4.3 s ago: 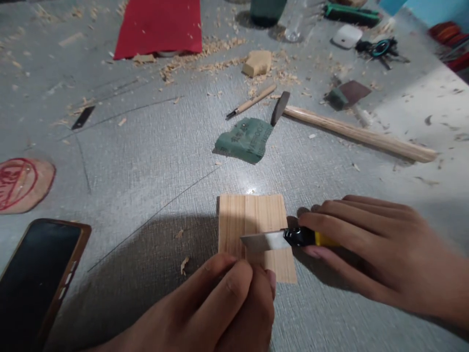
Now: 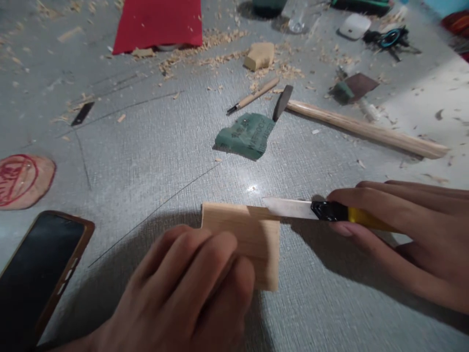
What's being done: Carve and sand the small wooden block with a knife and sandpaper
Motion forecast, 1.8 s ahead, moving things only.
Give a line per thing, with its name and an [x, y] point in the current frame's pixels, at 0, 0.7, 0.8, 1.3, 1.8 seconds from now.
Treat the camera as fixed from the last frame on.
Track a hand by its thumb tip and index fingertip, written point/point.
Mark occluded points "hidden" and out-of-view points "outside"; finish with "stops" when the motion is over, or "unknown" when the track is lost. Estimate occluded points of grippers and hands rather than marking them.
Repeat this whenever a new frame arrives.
thin square wooden block: [240, 245] [246, 254] [246, 254] [247, 247] [249, 244]
yellow and black utility knife: [332, 211] [312, 233] [314, 232] [305, 248] [306, 235]
left hand: [235, 275]/[241, 263] [251, 292]/[250, 269] [247, 289]/[248, 275] [238, 288]/[250, 268] [243, 292]/[255, 268]
right hand: [339, 219]/[323, 206] [324, 241]/[304, 230] [323, 241]/[303, 229] [316, 256]/[297, 240] [315, 248]/[303, 239]

